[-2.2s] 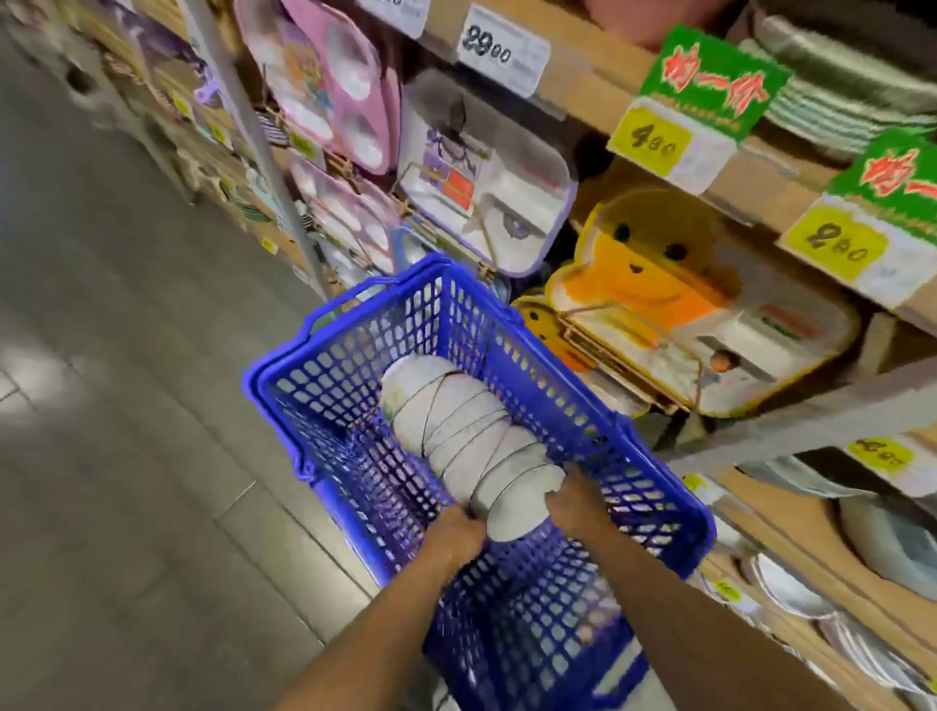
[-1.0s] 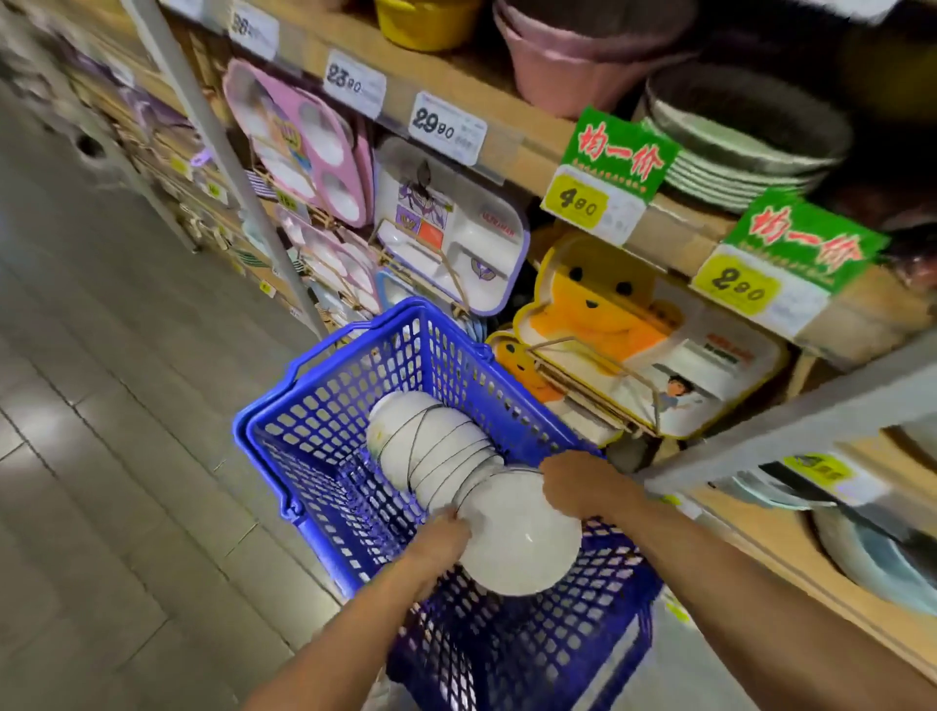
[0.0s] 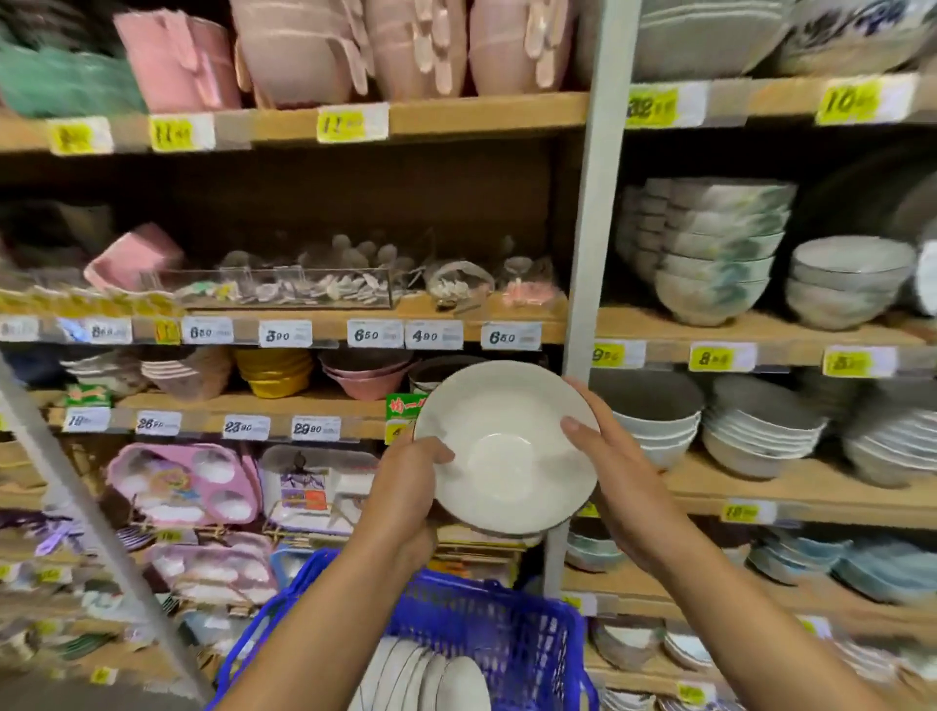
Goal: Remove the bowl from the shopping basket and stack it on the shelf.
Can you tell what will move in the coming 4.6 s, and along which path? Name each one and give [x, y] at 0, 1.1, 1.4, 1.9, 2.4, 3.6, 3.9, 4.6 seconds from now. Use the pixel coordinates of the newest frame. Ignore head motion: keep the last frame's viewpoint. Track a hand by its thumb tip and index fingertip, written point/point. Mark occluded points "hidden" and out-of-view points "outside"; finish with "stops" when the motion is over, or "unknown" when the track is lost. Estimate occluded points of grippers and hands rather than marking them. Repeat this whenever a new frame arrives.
white floral bowl with dark rim: [507, 447] [803, 331] [717, 312] [686, 314] [665, 324] [675, 320] [676, 323] [696, 295]
stack of five white floral bowls: [720, 249] [720, 249] [720, 249] [720, 249] [707, 240] [732, 242] [737, 238] [781, 233]
left hand: [448, 457]/[453, 428] [783, 306]/[768, 299] [685, 290]/[676, 278] [641, 298]/[642, 283] [630, 310]/[634, 292] [641, 301]/[639, 288] [633, 310]/[640, 294] [648, 278]/[648, 276]
right hand: [553, 416]/[553, 374] [860, 298]/[807, 291] [774, 268]/[735, 274] [685, 330]/[658, 290] [648, 306]/[630, 277] [682, 306]/[662, 273] [682, 300]/[651, 273] [734, 278]/[751, 244]

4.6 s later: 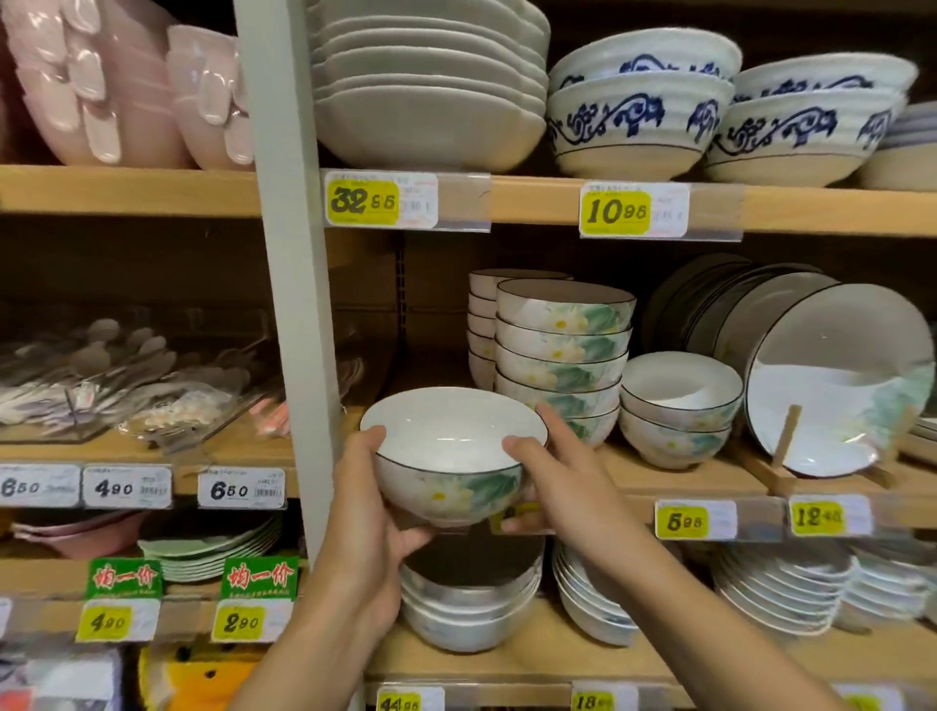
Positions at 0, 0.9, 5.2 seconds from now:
white floral bowl with dark rim: [452, 453] [427, 426] hidden
left hand: [386, 428]/[407, 416] [379, 416]/[387, 420] unknown
right hand: [500, 430]/[511, 387] [478, 420]/[461, 412] unknown

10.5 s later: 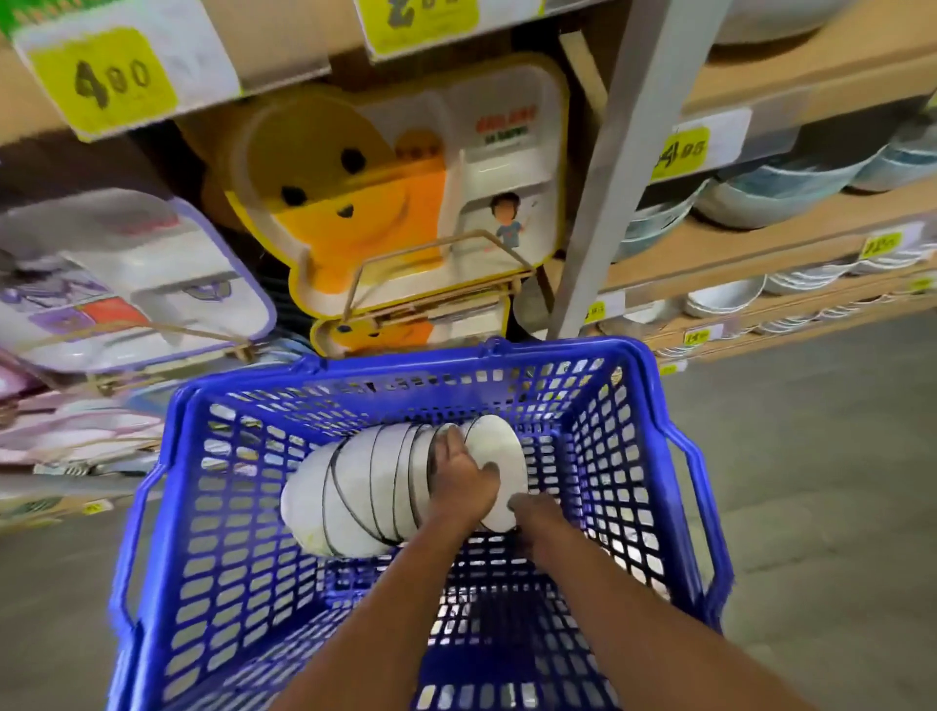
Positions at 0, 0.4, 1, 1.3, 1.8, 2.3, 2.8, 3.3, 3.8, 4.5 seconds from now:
white floral bowl with dark rim: [495, 469] [501, 469] [492, 467] [501, 467] outside hidden hidden hidden hidden hidden
left hand: [489, 464]/[451, 424] [469, 467]/[462, 416] [431, 468]/[442, 405] [421, 485]/[445, 398] [865, 651]/[928, 407] unknown
right hand: [510, 509]/[509, 510] [516, 516]/[512, 508] [545, 494]/[531, 469] [586, 478]/[563, 430] unknown

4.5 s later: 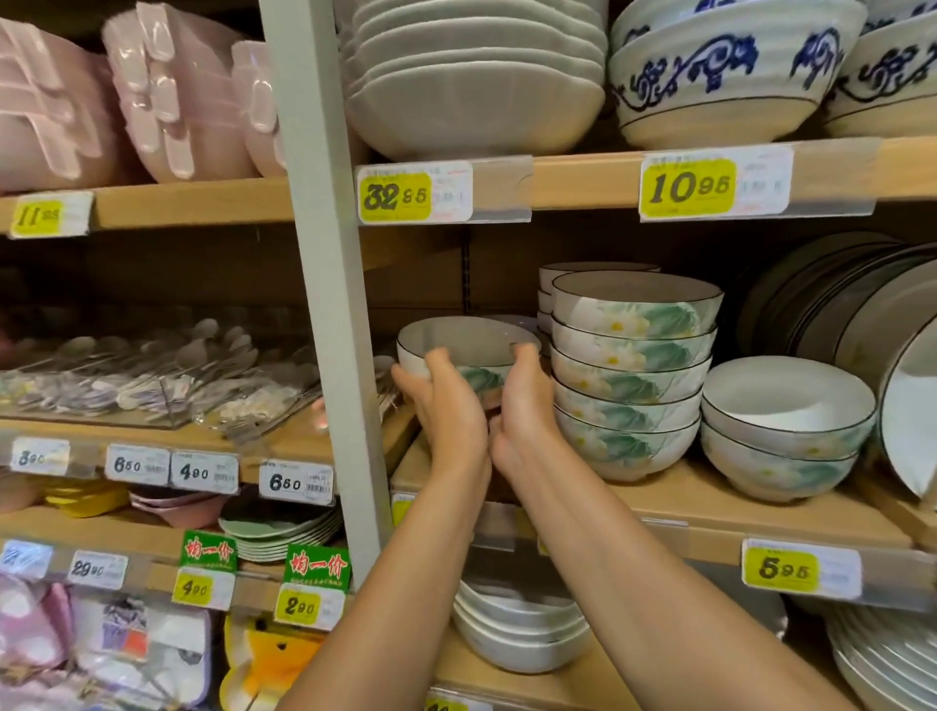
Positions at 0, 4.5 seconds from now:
white floral bowl with dark rim: [467, 356] [495, 319]
left hand: [440, 356]/[397, 355] [422, 435]/[465, 415]

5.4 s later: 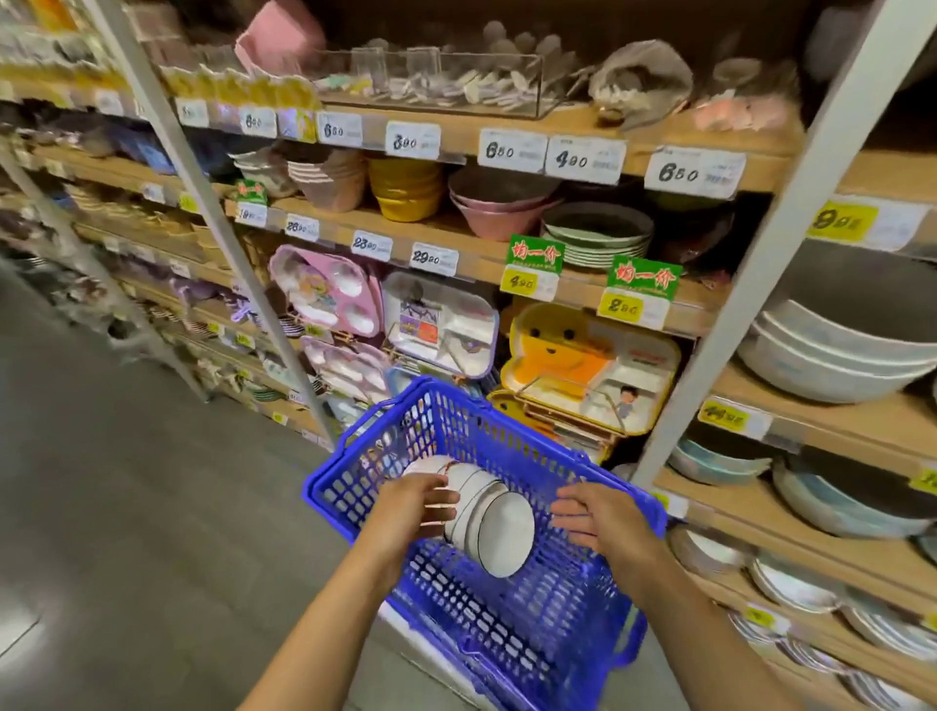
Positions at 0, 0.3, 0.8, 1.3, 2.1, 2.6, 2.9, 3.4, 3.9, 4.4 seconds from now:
white floral bowl with dark rim: [504, 534] [504, 534] [510, 525] [513, 539] [519, 528] [535, 484] [550, 445] [604, 457] outside outside
left hand: [435, 480]/[453, 484] [453, 498]/[460, 507] [512, 510]/[507, 487] [519, 524]/[528, 499] [505, 497]/[522, 467] [510, 454]/[524, 452] [515, 412]/[531, 411] [554, 392]/[583, 386] [826, 238]/[868, 255] outside
right hand: [569, 490]/[555, 497] [531, 538]/[524, 546] [515, 555]/[512, 562] [497, 564]/[493, 567] [533, 561]/[531, 555] [566, 520]/[566, 530] [611, 452]/[590, 479] [700, 466]/[676, 443] outside outside

